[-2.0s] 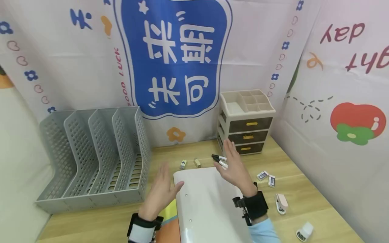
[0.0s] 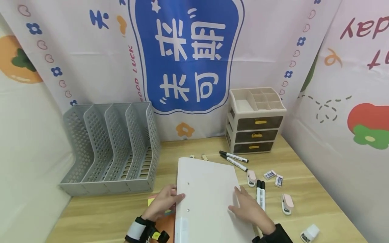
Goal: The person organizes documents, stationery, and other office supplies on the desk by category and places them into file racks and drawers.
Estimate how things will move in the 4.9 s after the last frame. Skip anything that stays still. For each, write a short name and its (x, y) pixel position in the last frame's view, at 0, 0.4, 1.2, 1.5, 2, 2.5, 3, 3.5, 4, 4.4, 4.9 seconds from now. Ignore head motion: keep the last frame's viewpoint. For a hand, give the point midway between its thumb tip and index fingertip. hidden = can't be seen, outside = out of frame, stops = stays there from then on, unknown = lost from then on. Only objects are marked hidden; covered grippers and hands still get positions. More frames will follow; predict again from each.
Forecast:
white binder folder: (210, 205) (202, 199) (192, 186) (188, 179) (177, 173) (167, 168) (154, 157) (123, 150) (98, 146) (80, 143) (86, 140)
left hand: (179, 192) (169, 193) (154, 192) (154, 196) (150, 202) (146, 200) (137, 191) (111, 187) (89, 184) (74, 184) (79, 176)
right hand: (227, 197) (226, 184) (221, 166) (215, 157) (207, 133) (187, 132) (171, 111) (144, 96) (112, 88) (98, 85) (96, 87)

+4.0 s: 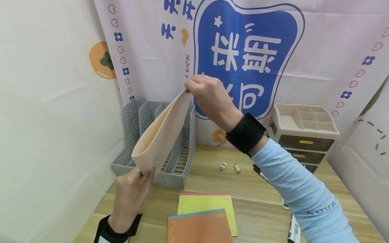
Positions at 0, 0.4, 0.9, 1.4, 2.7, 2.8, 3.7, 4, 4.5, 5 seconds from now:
white binder folder: (163, 136) (151, 132) (151, 130) (152, 127) (153, 131) (153, 131) (155, 132) (157, 133) (158, 134) (159, 135)
left hand: (147, 167) (136, 165) (138, 159) (139, 151) (143, 151) (143, 151) (145, 152) (146, 153) (147, 157) (149, 156)
right hand: (181, 89) (170, 86) (164, 87) (166, 87) (156, 101) (156, 101) (160, 104) (163, 108) (166, 112) (168, 112)

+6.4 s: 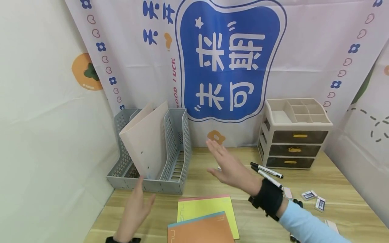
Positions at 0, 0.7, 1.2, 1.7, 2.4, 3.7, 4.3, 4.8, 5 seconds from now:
orange notebook with blue spine: (201, 232) (201, 232) (201, 232) (201, 232) (206, 228) (207, 215) (201, 195) (196, 180) (193, 173)
left hand: (144, 185) (187, 227) (189, 227) (187, 224) (186, 225) (183, 220) (186, 210) (181, 199) (180, 190)
right hand: (202, 156) (214, 219) (214, 224) (213, 224) (216, 215) (216, 198) (199, 177) (192, 165) (187, 156)

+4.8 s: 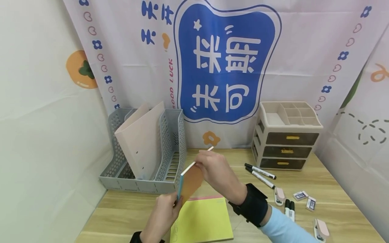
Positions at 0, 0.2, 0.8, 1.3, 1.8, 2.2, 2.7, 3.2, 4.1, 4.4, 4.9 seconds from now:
orange notebook with blue spine: (191, 181) (188, 173) (177, 157) (170, 149) (168, 147) (171, 147) (171, 144) (172, 146) (175, 146) stops
left hand: (177, 199) (176, 190) (166, 174) (160, 171) (160, 168) (162, 166) (165, 162) (166, 162) (171, 159) (172, 159) (174, 158)
right hand: (189, 165) (185, 156) (168, 141) (159, 140) (157, 140) (160, 139) (160, 141) (161, 144) (166, 145) (168, 146) (171, 146)

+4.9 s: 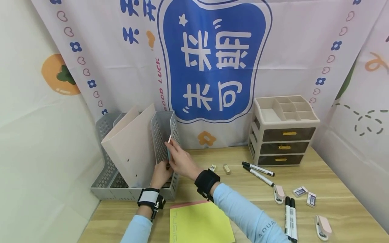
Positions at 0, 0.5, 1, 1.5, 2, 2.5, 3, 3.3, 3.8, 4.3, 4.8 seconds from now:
yellow notebook with pink spine: (201, 224) (201, 224) (201, 224) (201, 224) (201, 224) (201, 224) (201, 223) (200, 222) (198, 220) (198, 216) (198, 205)
left hand: (168, 162) (158, 159) (155, 178) (175, 205) (182, 210) (184, 213) (184, 209) (183, 206) (179, 204) unknown
right hand: (163, 151) (166, 154) (183, 167) (203, 193) (210, 208) (211, 207) (209, 202) (209, 196) (203, 194) (197, 190) (192, 182)

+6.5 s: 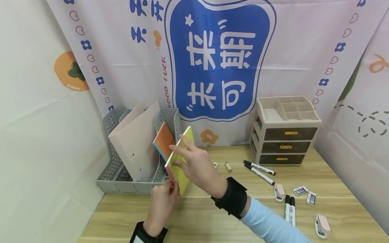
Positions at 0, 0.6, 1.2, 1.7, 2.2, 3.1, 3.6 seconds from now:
yellow notebook with pink spine: (180, 162) (164, 145) (164, 142) (158, 142) (157, 142) (167, 142) (171, 140)
left hand: (173, 184) (161, 172) (158, 162) (153, 166) (153, 163) (162, 156) (166, 159)
right hand: (167, 155) (149, 150) (148, 138) (141, 139) (139, 139) (150, 137) (157, 140)

